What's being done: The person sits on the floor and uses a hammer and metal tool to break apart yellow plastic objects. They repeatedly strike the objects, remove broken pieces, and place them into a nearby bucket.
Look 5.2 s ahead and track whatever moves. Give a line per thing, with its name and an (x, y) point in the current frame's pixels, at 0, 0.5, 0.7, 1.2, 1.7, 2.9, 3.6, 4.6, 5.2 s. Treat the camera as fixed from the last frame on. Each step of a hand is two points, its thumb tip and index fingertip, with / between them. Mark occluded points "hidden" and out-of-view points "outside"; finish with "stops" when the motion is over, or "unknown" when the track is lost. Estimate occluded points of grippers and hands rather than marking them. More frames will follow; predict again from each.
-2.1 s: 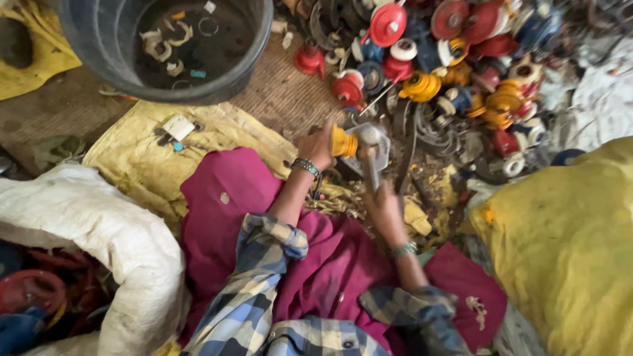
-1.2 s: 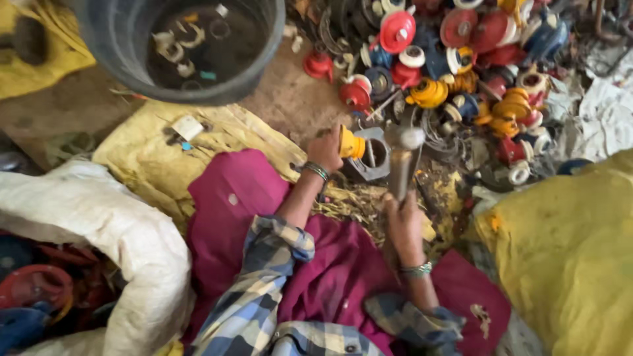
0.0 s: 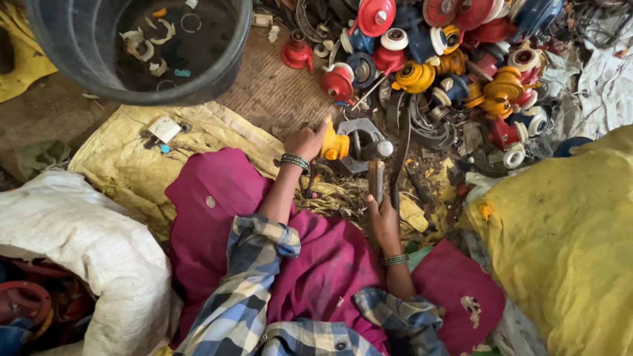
hammer with wooden handle: (376, 176) (375, 176) (375, 175) (374, 176) (374, 174) (373, 174) (373, 175) (397, 166) (367, 168)
yellow gas regulator body: (331, 143) (328, 137) (328, 133) (329, 130) (331, 135) (335, 135) (335, 140) (334, 140) (330, 134)
left hand: (332, 120)/(316, 146) (331, 116)/(318, 124) (338, 134)/(322, 111) (332, 141)/(318, 120) (329, 112)/(312, 127) (336, 114)/(318, 111) (338, 120)/(325, 128) (341, 125)/(327, 118) (333, 117)/(326, 118)
right hand: (370, 195)/(375, 199) (369, 195)/(374, 199) (369, 196)/(374, 199) (369, 197)/(374, 201) (368, 196)/(375, 201) (367, 196)/(375, 196) (366, 196)/(373, 201) (393, 191)/(388, 194) (366, 193)/(370, 195)

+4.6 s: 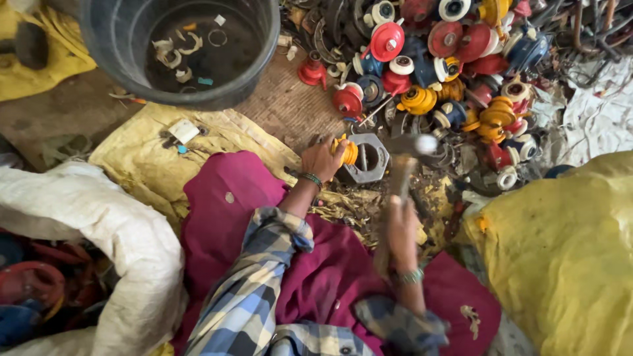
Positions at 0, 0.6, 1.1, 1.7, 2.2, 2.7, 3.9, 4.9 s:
hammer with wooden handle: (402, 178) (372, 179) (533, 202) (387, 198) (384, 194) (448, 177) (380, 177) (472, 185)
left hand: (353, 136)/(338, 130) (346, 128)/(337, 130) (346, 130)/(334, 128) (345, 130)/(337, 122) (358, 134)/(345, 125) (339, 121)/(337, 129) stops
right hand: (397, 200)/(392, 204) (370, 202)/(374, 205) (444, 194)/(432, 186) (387, 209)/(380, 213) (379, 208)/(375, 212) (420, 205)/(426, 189) (373, 198)/(377, 202) (436, 212)/(438, 202)

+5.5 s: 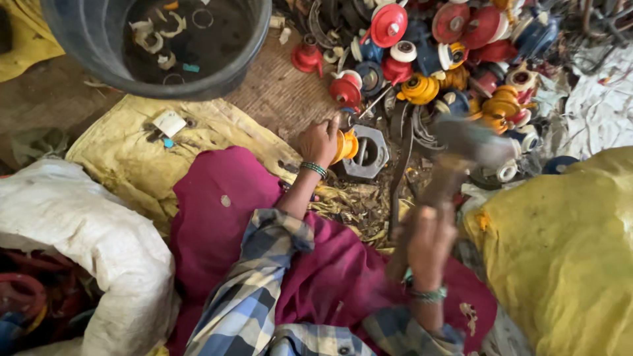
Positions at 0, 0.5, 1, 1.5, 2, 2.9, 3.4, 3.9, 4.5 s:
hammer with wooden handle: (445, 178) (376, 175) (503, 187) (497, 189) (381, 182) (391, 182) (411, 183) (383, 191) (382, 192)
yellow gas regulator body: (343, 145) (346, 148) (342, 143) (345, 145) (345, 145) (348, 143) (342, 153) (337, 183) (337, 183)
left hand: (340, 114)/(332, 127) (344, 117)/(336, 129) (340, 112)/(332, 125) (340, 115)/(333, 131) (339, 112)/(331, 129) (346, 110)/(333, 131) (329, 104)/(314, 115) (337, 119)/(323, 123) (346, 152)/(334, 152)
right hand: (428, 210)/(422, 206) (372, 201)/(373, 202) (422, 206)/(416, 202) (461, 223)/(446, 212) (375, 206)/(379, 205) (384, 206)/(387, 208) (402, 205)/(398, 200) (381, 202)/(373, 207) (381, 198)/(373, 204)

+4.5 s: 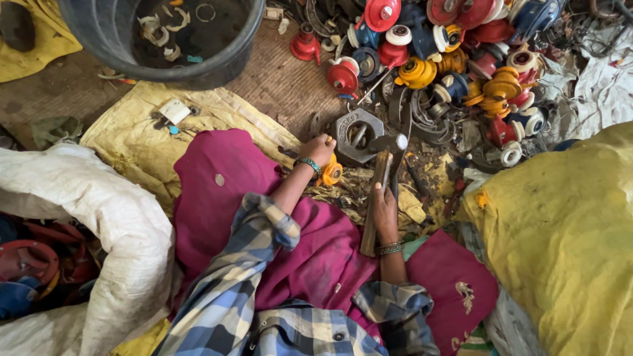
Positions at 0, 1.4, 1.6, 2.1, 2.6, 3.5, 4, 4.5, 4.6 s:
hammer with wooden handle: (381, 175) (382, 173) (382, 174) (382, 173) (480, 160) (480, 151) (551, 175) (390, 154) (426, 148)
yellow gas regulator body: (329, 171) (333, 135) (338, 134) (336, 133) (334, 126) stops
left hand: (343, 135)/(333, 136) (323, 101)/(326, 104) (337, 112)/(340, 115) (338, 109)/(334, 112) (323, 100)/(329, 107) (320, 97)/(325, 105) stops
right hand: (379, 180)/(372, 188) (376, 186)/(371, 192) (376, 186)/(370, 192) (368, 189)/(369, 189) (431, 190)/(428, 178) (401, 173)/(400, 166) (512, 190)/(494, 158) (387, 176)/(390, 177) (408, 174)/(417, 167)

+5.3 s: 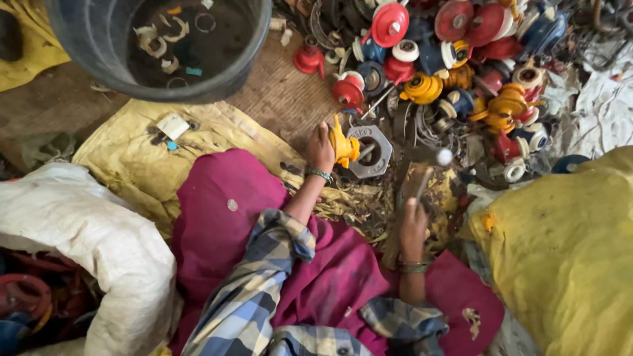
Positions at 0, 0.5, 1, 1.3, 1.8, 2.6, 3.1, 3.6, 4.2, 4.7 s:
hammer with wooden handle: (415, 186) (432, 213) stops
yellow gas regulator body: (342, 145) (350, 144) (359, 150) (359, 152) (343, 141) (346, 145) (348, 146) stops
long curved metal blade: (402, 173) (402, 173) (402, 173) (402, 173) (407, 168) (411, 171) (450, 141) (439, 139) (492, 128) (453, 129)
left hand: (324, 118)/(330, 125) (337, 114)/(347, 125) (351, 119)/(365, 132) (352, 120)/(365, 133) (328, 111)/(324, 119) (336, 113)/(328, 122) (336, 117)/(327, 122) stops
right hand: (413, 197)/(405, 206) (425, 196)/(450, 194) (361, 171)/(373, 149) (361, 173)/(374, 152) (394, 196)/(408, 191) (393, 198)/(395, 200) (412, 211)/(407, 203) (412, 196)/(410, 197) (443, 195)/(432, 190) (424, 187)/(411, 195)

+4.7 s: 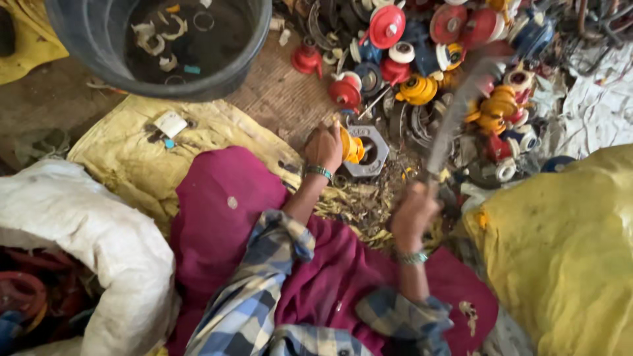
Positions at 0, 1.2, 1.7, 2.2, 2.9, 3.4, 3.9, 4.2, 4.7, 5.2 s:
yellow gas regulator body: (349, 146) (357, 154) (358, 157) (347, 145) (340, 135) (356, 151) (355, 145) (347, 135) stops
long curved metal blade: (448, 129) (390, 161) stops
yellow plastic ring: hidden (370, 169) (367, 178) (387, 178) (242, 51) (132, 39) stops
left hand: (337, 118)/(325, 124) (352, 121)/(364, 132) (355, 126)/(365, 140) (338, 110)/(349, 126) (321, 105)/(332, 118) (348, 117)/(364, 131) (342, 109)/(360, 123) (325, 103)/(337, 121) (327, 107)/(333, 127) (333, 108)/(352, 126)
right hand: (421, 185)/(407, 193) (352, 180)/(379, 145) (363, 185)/(372, 157) (392, 185)/(389, 165) (421, 102)/(408, 71) (362, 169)/(371, 152) (376, 166)/(380, 153) (368, 176)/(371, 167) (313, 31)/outside (392, 202)/(395, 194)

